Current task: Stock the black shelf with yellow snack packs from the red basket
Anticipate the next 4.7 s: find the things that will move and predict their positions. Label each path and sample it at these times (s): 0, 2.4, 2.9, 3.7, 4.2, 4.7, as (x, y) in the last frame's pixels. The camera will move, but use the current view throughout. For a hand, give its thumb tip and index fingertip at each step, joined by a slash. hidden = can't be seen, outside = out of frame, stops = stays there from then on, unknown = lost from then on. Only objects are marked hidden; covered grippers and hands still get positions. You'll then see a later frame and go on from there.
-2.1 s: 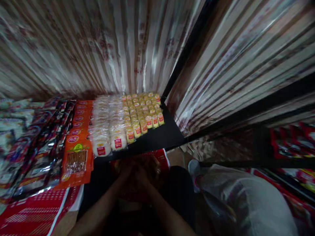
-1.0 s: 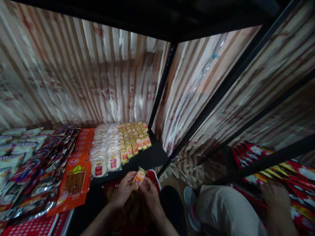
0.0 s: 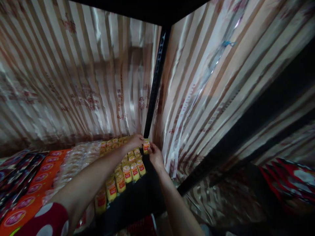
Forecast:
yellow snack pack: (146, 147) (138, 145) stops
left hand: (144, 141)/(145, 142) (144, 178)/(153, 176) outside unknown
right hand: (149, 147)/(147, 141) (156, 168)/(156, 164) outside unknown

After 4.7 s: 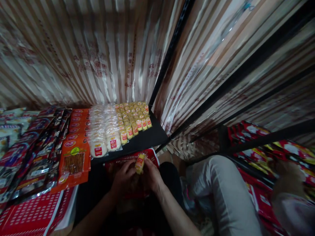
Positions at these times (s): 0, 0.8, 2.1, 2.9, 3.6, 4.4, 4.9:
yellow snack pack: (140, 163) (143, 155) (152, 112) (150, 112) stops
left hand: (134, 173)/(138, 171) (140, 154)/(141, 151) (150, 109)/(152, 107) (146, 110)/(149, 108) (154, 123)/(157, 124) (125, 179)/(128, 175) unknown
right hand: (145, 159)/(143, 158) (146, 160)/(149, 152) (152, 114)/(152, 111) (151, 114)/(151, 110) (155, 122)/(152, 119) unknown

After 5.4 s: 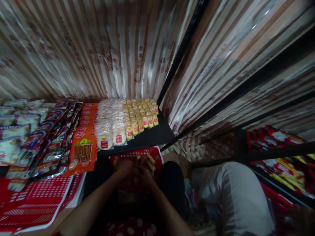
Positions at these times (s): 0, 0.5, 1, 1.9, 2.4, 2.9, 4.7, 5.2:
yellow snack pack: hidden (142, 162) (153, 146) (165, 112) (160, 112) hidden (158, 112) (158, 112)
left hand: (135, 169)/(135, 169) (137, 163)/(140, 161) (149, 152)/(150, 150) (162, 113)/(163, 108) (157, 112)/(160, 111) (159, 112)/(163, 111) unknown
right hand: (136, 171)/(135, 168) (147, 159)/(148, 155) (155, 147)/(157, 145) (162, 114)/(164, 109) (158, 114)/(159, 109) (159, 115)/(161, 110) unknown

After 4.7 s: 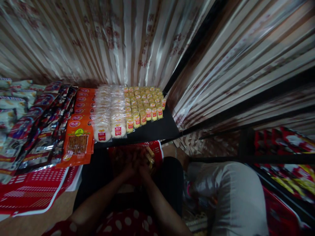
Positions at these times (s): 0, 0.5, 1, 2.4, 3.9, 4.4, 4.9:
yellow snack pack: hidden hidden (134, 157) (137, 124) stops
yellow snack pack: hidden hidden hidden hidden hidden (137, 155) (150, 136)

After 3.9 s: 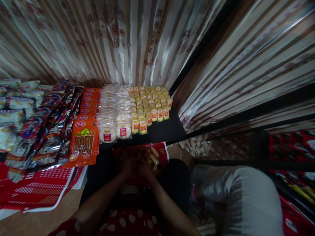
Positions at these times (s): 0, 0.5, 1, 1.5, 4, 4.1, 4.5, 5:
yellow snack pack: hidden (142, 156) (156, 138) (152, 123) stops
yellow snack pack: hidden hidden hidden hidden (145, 154) (148, 152) (160, 146) (162, 128)
left hand: (132, 162)/(136, 162) (140, 157)/(141, 158) (153, 137)/(155, 135) (148, 132)/(152, 127) (145, 154)/(147, 151) (146, 154)/(146, 150) (158, 154)/(155, 150) (157, 139)/(161, 133)

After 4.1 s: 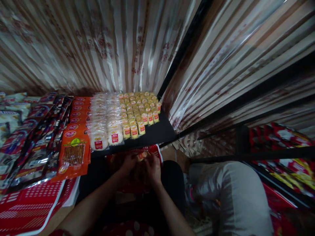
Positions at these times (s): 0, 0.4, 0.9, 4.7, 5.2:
yellow snack pack: (142, 156) (152, 149) (153, 130) (147, 124) (147, 124)
left hand: (139, 158)/(140, 154) (150, 156)/(147, 153) (148, 142)/(151, 135) (147, 161)/(146, 158) (148, 162)/(147, 157)
right hand: (146, 159)/(149, 153) (151, 153)/(153, 149) (151, 134)/(156, 128) (145, 162)/(147, 159) (149, 160)/(151, 156)

